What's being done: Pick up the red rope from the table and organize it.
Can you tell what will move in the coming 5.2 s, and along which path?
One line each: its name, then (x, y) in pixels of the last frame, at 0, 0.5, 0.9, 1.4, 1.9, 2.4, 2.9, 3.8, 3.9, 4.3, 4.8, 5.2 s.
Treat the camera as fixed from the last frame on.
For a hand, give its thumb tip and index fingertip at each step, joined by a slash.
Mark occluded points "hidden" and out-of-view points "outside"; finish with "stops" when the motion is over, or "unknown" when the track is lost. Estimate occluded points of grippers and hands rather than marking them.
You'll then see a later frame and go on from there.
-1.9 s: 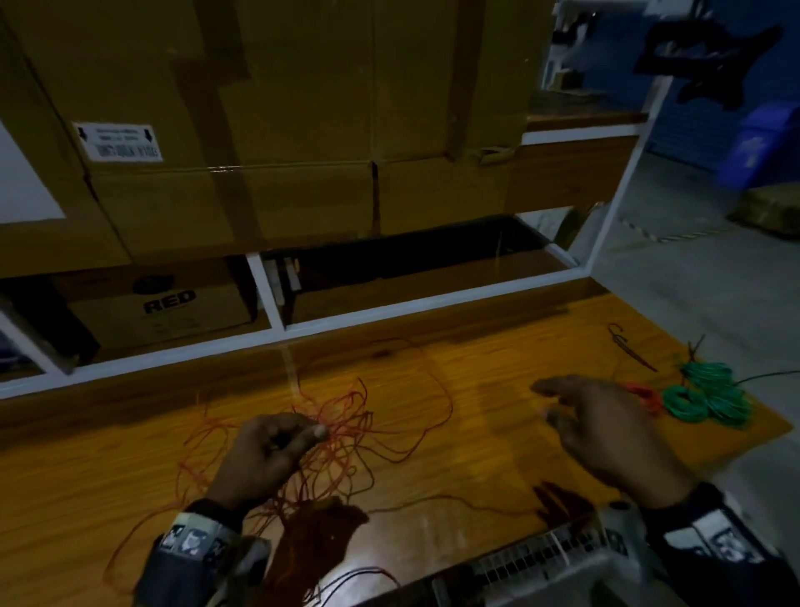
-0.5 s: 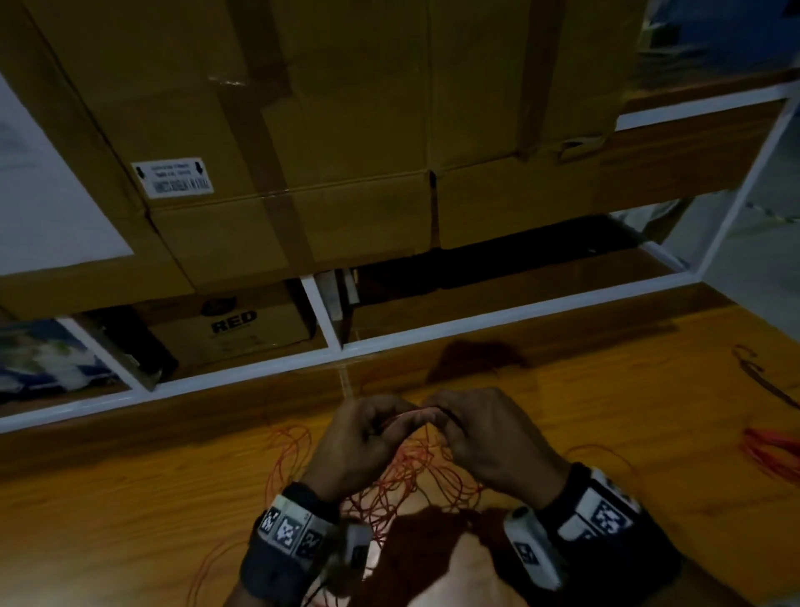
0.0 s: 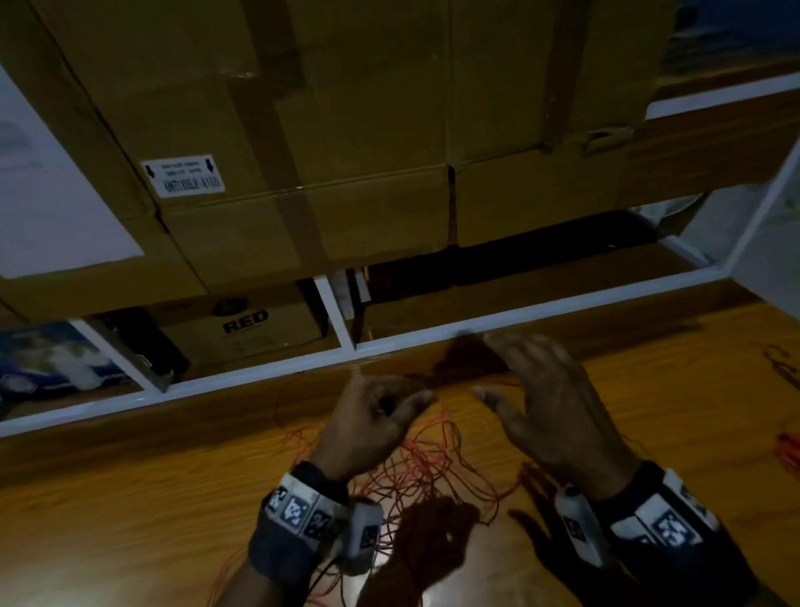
tangled red rope: (415, 466) (368, 470) (376, 473) (365, 484) (376, 466) (365, 483) (344, 471) (330, 485) (340, 485) (342, 489) (350, 507) (333, 513)
left hand: (432, 390)/(432, 412) (352, 403)/(355, 424) (378, 415)/(385, 427) (379, 428)/(383, 442) (352, 445)/(353, 464) (361, 456)/(355, 471) (338, 453)/(340, 459) (370, 450)/(371, 424) (376, 444)/(382, 405) (363, 440)/(369, 445) (385, 442)/(390, 446) (378, 467)/(379, 457)
right hand: (480, 393)/(485, 346) (526, 338)/(513, 340) (432, 502)/(413, 406) (370, 447)/(364, 434) (596, 409)/(588, 398) (387, 451)/(392, 463) (496, 426)/(491, 410) (419, 371)/(410, 393) (410, 383)/(402, 403) (559, 346)/(548, 365) (388, 454)/(381, 444) (396, 438)/(389, 450)

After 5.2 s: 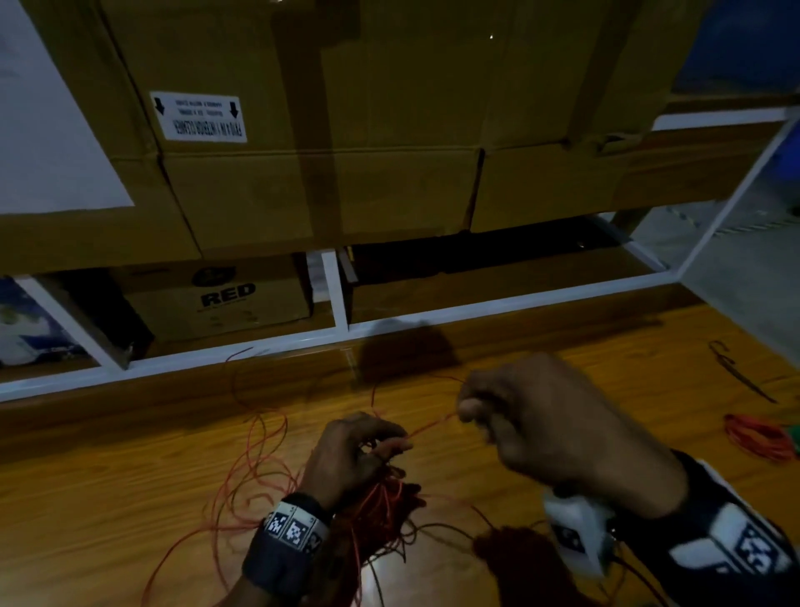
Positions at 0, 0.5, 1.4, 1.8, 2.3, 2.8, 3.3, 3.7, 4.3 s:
tangled red rope: (381, 491) (405, 482) (454, 483) (445, 436) (403, 395) (413, 419) (473, 447) (459, 433) (432, 408)
left hand: (411, 445)/(407, 435) (393, 449)/(402, 449) (449, 462)/(449, 441) (428, 422)/(427, 413) (375, 386)/(375, 400) (399, 407)/(387, 378) (467, 435)/(467, 415) (441, 413)/(446, 408) (413, 383)/(411, 376)
right hand: (465, 412)/(460, 424) (528, 368)/(525, 393) (483, 390)/(478, 410) (542, 363)/(533, 389) (616, 373)/(617, 401) (550, 391)/(548, 415) (524, 376)/(521, 398) (526, 380)/(521, 403) (516, 397)/(508, 409)

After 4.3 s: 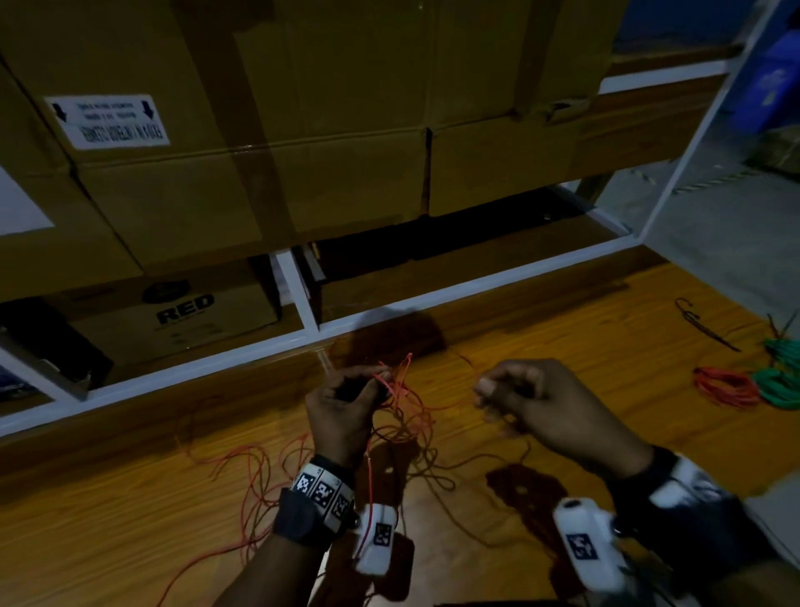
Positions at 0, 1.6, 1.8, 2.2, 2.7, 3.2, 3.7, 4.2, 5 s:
tangled red rope: (400, 403) (405, 412) (410, 405) (408, 406) (416, 407) (418, 415) (422, 420) (386, 415) (362, 396)
left hand: (382, 380)/(378, 372) (379, 386)/(375, 380) (384, 409)/(389, 403) (392, 370)/(389, 358) (415, 385)/(416, 377) (409, 380)/(414, 374) (410, 373)/(411, 367) (358, 378)/(356, 370) (333, 372)/(322, 364)
right hand: (480, 384)/(475, 395) (425, 375)/(427, 378) (440, 367)/(439, 370) (438, 366)/(437, 369) (435, 364)/(433, 360) (439, 377)/(423, 365) (433, 358)/(454, 367) (419, 448)/(426, 477) (474, 399)/(474, 414)

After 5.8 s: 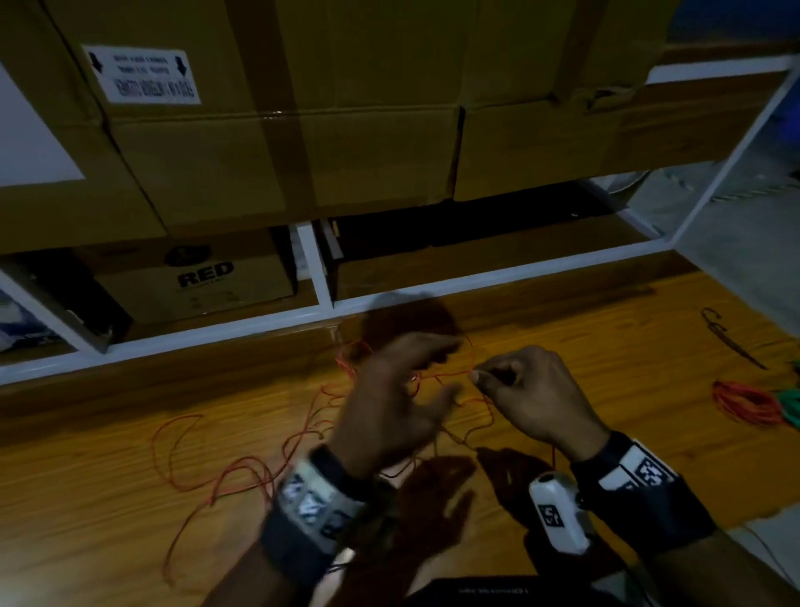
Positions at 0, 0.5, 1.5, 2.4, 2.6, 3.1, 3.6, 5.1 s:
tangled red rope: (344, 394) (426, 345) (361, 381) (472, 405) (477, 419) (445, 397) (410, 416) (448, 406)
left hand: (452, 385)/(458, 337) (412, 346)/(419, 331) (471, 417)/(483, 368) (444, 403)/(458, 340) (472, 419)/(441, 377) (501, 429)/(477, 392) (293, 367)/(292, 391) (280, 395)/(268, 386)
right hand: (470, 369)/(467, 377) (550, 347)/(536, 361) (532, 332)/(525, 344) (541, 330)/(535, 341) (555, 326)/(549, 335) (549, 330)/(541, 341) (583, 341)/(575, 353) (561, 344)/(553, 354)

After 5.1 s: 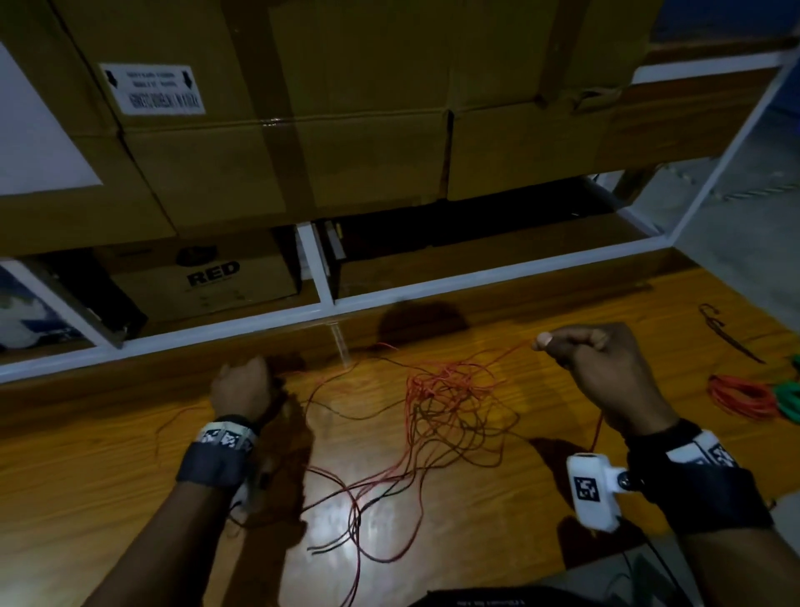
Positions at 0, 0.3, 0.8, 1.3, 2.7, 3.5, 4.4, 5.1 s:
tangled red rope: (438, 394) (459, 398) (433, 383) (458, 383) (454, 387) (470, 392) (477, 376) (491, 399)
left hand: (281, 386)/(269, 378) (441, 376)/(450, 347) (290, 341)/(290, 345) (443, 358)/(441, 341) (314, 328)/(310, 335) (450, 389)/(448, 394) (448, 363)/(458, 335) (469, 386)/(476, 382)
right hand: (542, 333)/(534, 342) (522, 337)/(513, 346) (560, 355)/(553, 364) (530, 348)/(523, 359) (570, 367)/(563, 378) (577, 367)/(569, 374) (575, 363)/(566, 368) (600, 380)/(589, 396)

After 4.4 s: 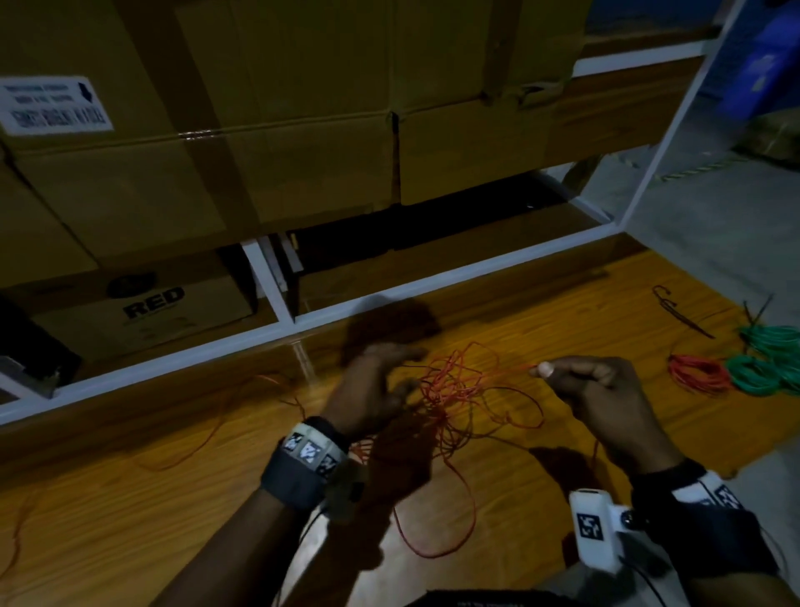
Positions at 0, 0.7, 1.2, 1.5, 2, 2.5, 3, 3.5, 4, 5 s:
tangled red rope: (448, 390) (464, 412) (466, 426) (458, 426) (463, 425) (463, 425) (489, 416) (464, 426) (448, 434) (459, 433)
left hand: (417, 378)/(424, 347) (440, 401)/(447, 396) (440, 423)/(448, 422) (431, 421)/(432, 426) (395, 358)/(405, 367) (297, 362)/(297, 371) (472, 398)/(471, 390) (432, 352)/(432, 357) (391, 347)/(393, 355) (460, 438)/(446, 405)
right hand: (543, 367)/(536, 372) (569, 380)/(561, 398) (564, 374)/(560, 397) (597, 360)/(590, 381) (612, 365)/(600, 379) (608, 383)/(598, 394) (602, 379)/(590, 389) (459, 368)/(469, 379) (489, 405)/(488, 399) (488, 421)/(485, 415)

